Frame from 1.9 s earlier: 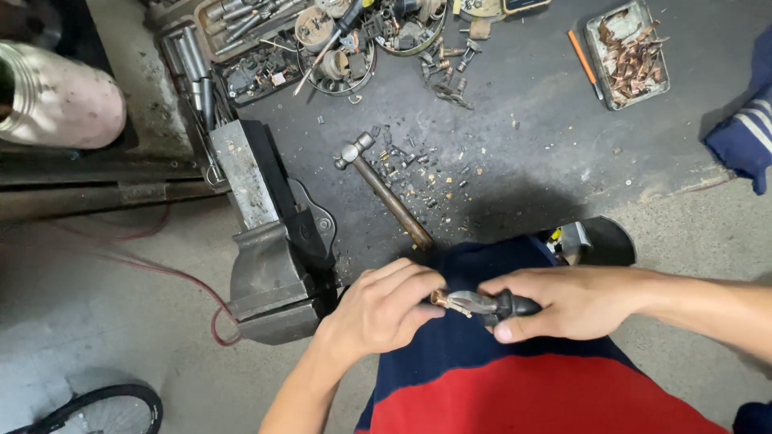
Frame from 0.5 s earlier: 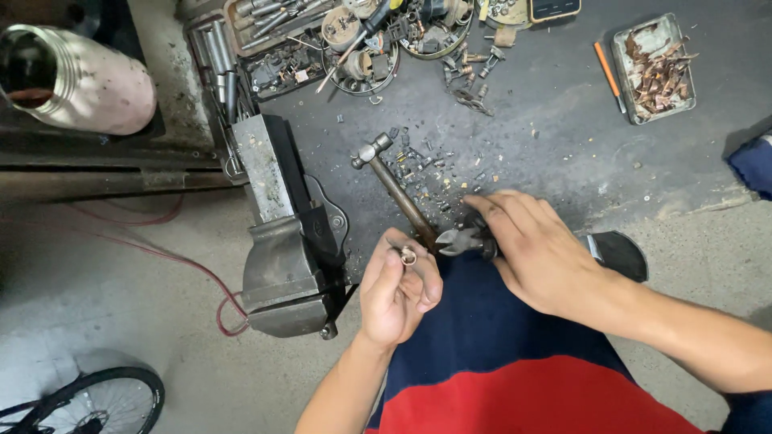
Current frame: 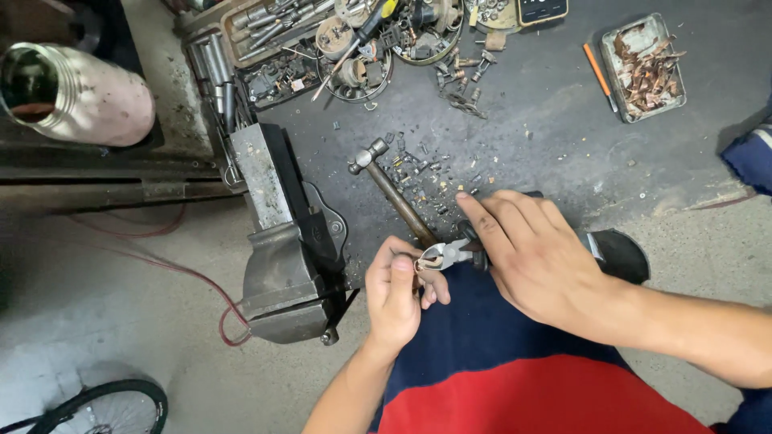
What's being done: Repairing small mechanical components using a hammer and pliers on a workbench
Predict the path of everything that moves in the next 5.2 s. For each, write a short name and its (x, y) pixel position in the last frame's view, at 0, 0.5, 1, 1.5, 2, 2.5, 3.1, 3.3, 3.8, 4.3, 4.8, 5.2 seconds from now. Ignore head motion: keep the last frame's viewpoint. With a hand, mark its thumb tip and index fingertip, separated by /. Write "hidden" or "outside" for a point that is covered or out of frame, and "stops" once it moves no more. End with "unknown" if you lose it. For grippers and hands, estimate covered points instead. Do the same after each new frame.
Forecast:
ball-peen hammer: (392, 195) (392, 195) (392, 195) (392, 195) (392, 195) (392, 195) (388, 197) (348, 202) (292, 204) (294, 201) (291, 216) (298, 201)
black-handled cutting pliers: (473, 250) (485, 243) (480, 260) (501, 232) (483, 276) (519, 165) (532, 170) stops
small metal and copper component: (422, 263) (440, 243) (437, 273) (455, 294) (440, 266) (366, 238) (247, 194) (248, 195) (254, 195) (252, 197) (263, 192) (243, 194)
left hand: (401, 258)/(417, 267) (447, 253)/(437, 236) (416, 279)/(439, 275) (443, 274)/(445, 303) (444, 282)/(443, 279) (372, 241)/(358, 226) (253, 198)/(248, 194) (251, 199)/(248, 191) (253, 201)/(253, 190) (253, 205)/(254, 192) (260, 200)/(266, 192) (242, 203)/(249, 197)
right hand: (490, 251)/(465, 197) (485, 266)/(474, 223) (483, 251)/(469, 230) (486, 225)/(475, 218) (461, 294)/(455, 268) (501, 189)/(521, 161) (393, 219)/(408, 208) (356, 233)/(362, 233) (306, 226)/(321, 219) (309, 223)/(326, 217) (297, 237)/(306, 222) (310, 230)/(330, 228)

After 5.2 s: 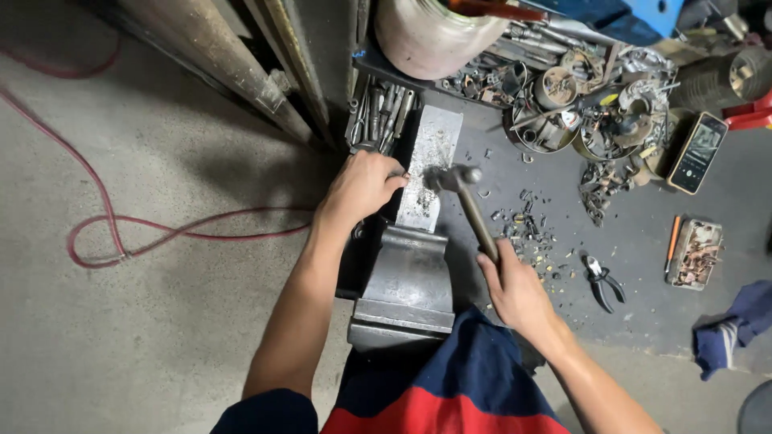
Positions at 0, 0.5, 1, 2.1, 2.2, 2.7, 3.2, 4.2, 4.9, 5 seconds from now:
ball-peen hammer: (478, 225) (525, 275) (498, 246) (532, 271) (519, 262) (509, 254) (485, 244) (462, 219) (463, 233) (481, 221)
small metal and copper component: (405, 176) hidden hidden (308, 354) (376, 226) (401, 165) (398, 167) (399, 165) (401, 175) (399, 157)
left hand: (403, 186)/(405, 182) (381, 276)/(388, 258) (423, 347)/(443, 329) (390, 269)/(400, 253) (371, 237)/(379, 222) (402, 171)/(397, 162) stops
right hand: (478, 263)/(489, 268) (518, 295)/(527, 285) (499, 268)/(507, 244) (513, 292)/(527, 277) (507, 296)/(523, 284) (510, 270)/(524, 274) (475, 271)/(485, 277) (468, 258)/(477, 255) (467, 265)/(476, 260) (479, 269)/(489, 263)

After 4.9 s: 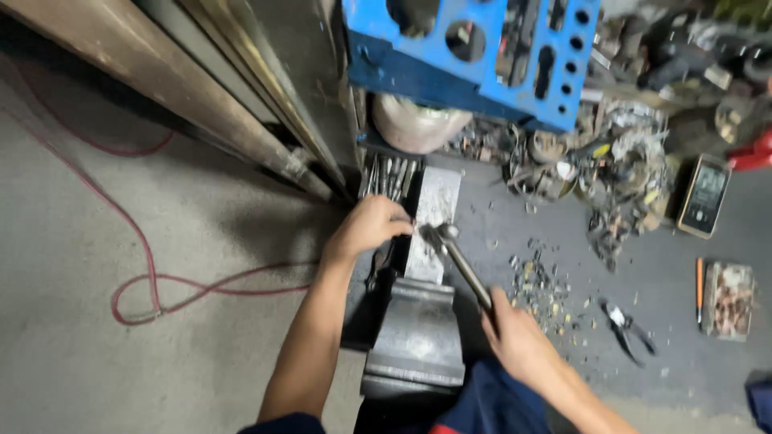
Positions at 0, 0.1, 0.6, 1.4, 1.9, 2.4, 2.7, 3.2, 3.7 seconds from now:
ball-peen hammer: (473, 278) (489, 267) (523, 294) (474, 268) (513, 293) (529, 308) (539, 326) (586, 328) (560, 317)
small metal and copper component: (413, 224) (409, 208) (410, 215) (410, 219) (421, 225) (472, 273) (546, 308) (580, 354) (543, 332)
left hand: (411, 221)/(409, 215) (412, 221)/(409, 214) (410, 219)/(409, 214) (409, 221)/(407, 221) (419, 233)/(426, 242) (473, 280)/(478, 293) (552, 318)/(557, 316) (576, 359)/(586, 349) (542, 327)/(541, 324)
right hand: (481, 309)/(489, 304) (493, 313)/(502, 307) (508, 316)/(517, 306) (475, 296)/(483, 293) (504, 322)/(510, 325) (528, 338)/(531, 320) (535, 351)/(535, 350) (565, 355)/(572, 348) (553, 342)/(563, 337)

